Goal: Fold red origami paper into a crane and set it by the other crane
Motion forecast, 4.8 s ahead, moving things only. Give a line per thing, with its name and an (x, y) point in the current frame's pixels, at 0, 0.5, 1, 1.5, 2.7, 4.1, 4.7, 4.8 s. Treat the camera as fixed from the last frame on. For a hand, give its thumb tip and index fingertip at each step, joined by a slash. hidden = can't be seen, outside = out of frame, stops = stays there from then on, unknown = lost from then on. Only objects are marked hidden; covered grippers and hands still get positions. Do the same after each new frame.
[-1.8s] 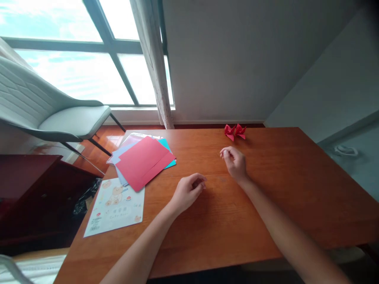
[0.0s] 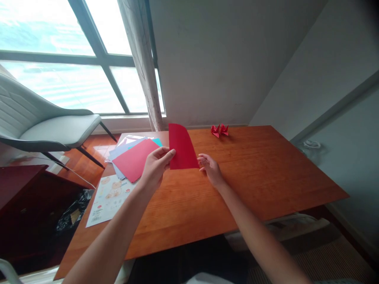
red origami paper sheet: (182, 148) (193, 163) (191, 173) (195, 172) (194, 173) (188, 176) stops
left hand: (176, 152)/(174, 156) (181, 164)/(179, 168) (179, 164)/(175, 170) (192, 180)/(192, 162) (186, 172)/(189, 166) (210, 205)/(204, 181) (210, 204)/(203, 181) unknown
right hand: (201, 159)/(197, 159) (206, 156)/(203, 155) (199, 162)/(198, 164) (201, 161)/(199, 159) (203, 171)/(200, 167) (198, 169)/(192, 172) stops

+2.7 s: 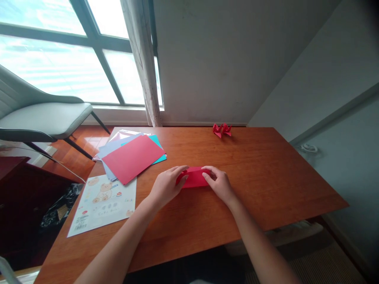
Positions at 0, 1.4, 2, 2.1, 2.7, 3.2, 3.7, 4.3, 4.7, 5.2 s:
red origami paper sheet: (194, 177) (187, 180) (186, 179) (186, 180) (186, 180) (193, 179) stops
left hand: (186, 175)/(189, 169) (210, 213)/(205, 186) (211, 212)/(204, 185) unknown
right hand: (204, 175)/(201, 170) (198, 171)/(191, 175) (198, 171)/(193, 175) (198, 171)/(193, 175) (198, 171)/(193, 175) (207, 163)/(202, 166) stops

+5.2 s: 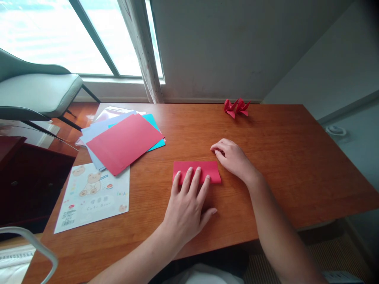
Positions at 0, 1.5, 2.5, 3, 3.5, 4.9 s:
red origami paper sheet: (197, 170) (197, 170) (197, 171) (195, 170) (186, 170) (178, 173)
right hand: (217, 150)/(210, 152) (217, 150)/(211, 152) (209, 157)/(211, 159) (204, 157)/(194, 159) (188, 159)/(176, 162) (181, 167)/(180, 167)

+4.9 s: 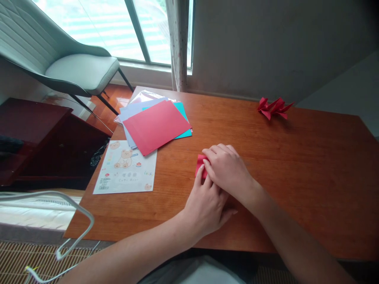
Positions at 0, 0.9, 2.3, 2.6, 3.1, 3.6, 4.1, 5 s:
red origami paper sheet: (201, 164) (206, 165) (206, 168) (206, 168) (206, 168) (206, 168) (206, 164) (221, 165)
right hand: (205, 159)/(204, 158) (204, 155)/(203, 159) (204, 159)/(205, 161) (205, 158)/(204, 160) (205, 158)/(204, 159) (206, 158)/(204, 160) (210, 161)/(205, 160) (240, 189)/(232, 175)

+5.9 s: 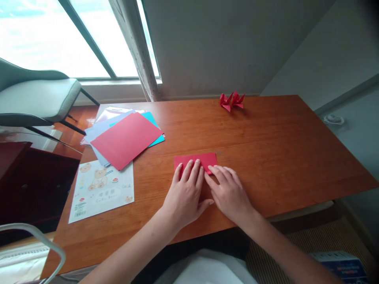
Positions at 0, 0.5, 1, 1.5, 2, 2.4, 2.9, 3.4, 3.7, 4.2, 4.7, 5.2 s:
red origami paper sheet: (198, 162) (199, 164) (199, 165) (200, 164) (197, 165) (196, 166) (196, 166) (194, 166) (195, 161) (196, 161) (195, 176) (195, 196)
left hand: (213, 200)/(205, 169) (215, 212)/(212, 173) (212, 213)/(210, 174) (197, 210)/(205, 176) (175, 207)/(185, 178) (182, 202)/(183, 180) (196, 202)/(190, 178) (185, 190)/(178, 175) (191, 180)/(193, 176) (192, 169)/(193, 170) (189, 168)/(187, 173) (195, 180)/(190, 187)
right hand: (212, 185)/(204, 173) (229, 187)/(218, 175) (221, 190)/(208, 174) (222, 189)/(209, 175) (222, 189)/(209, 175) (218, 189)/(207, 174) (216, 188)/(209, 175) (213, 177)/(202, 170) (209, 172)/(203, 169) (205, 168)/(200, 168) (205, 154)/(205, 154) (198, 175)/(197, 175)

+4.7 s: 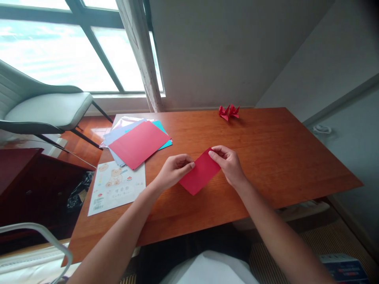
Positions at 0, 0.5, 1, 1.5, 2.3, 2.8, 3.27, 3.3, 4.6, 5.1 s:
red origami paper sheet: (201, 172) (201, 189) (198, 195) (198, 198) (229, 166) (196, 191) (218, 166) (219, 165) (197, 165) (207, 163)
left hand: (196, 164)/(194, 170) (201, 175)/(197, 182) (202, 181)/(194, 187) (202, 174)/(196, 183) (195, 165)/(195, 172) (199, 170)/(196, 180) (194, 171)/(194, 180) (193, 170)/(194, 179) (192, 158)/(191, 161) (195, 165)/(194, 151)
right hand: (209, 153)/(209, 154) (203, 172)/(202, 172) (220, 160)/(222, 162) (203, 170)/(203, 175) (237, 142)/(236, 145) (199, 164)/(199, 165) (227, 142)/(227, 145) (229, 141)/(228, 144) (217, 153)/(212, 154) (212, 157)/(211, 155)

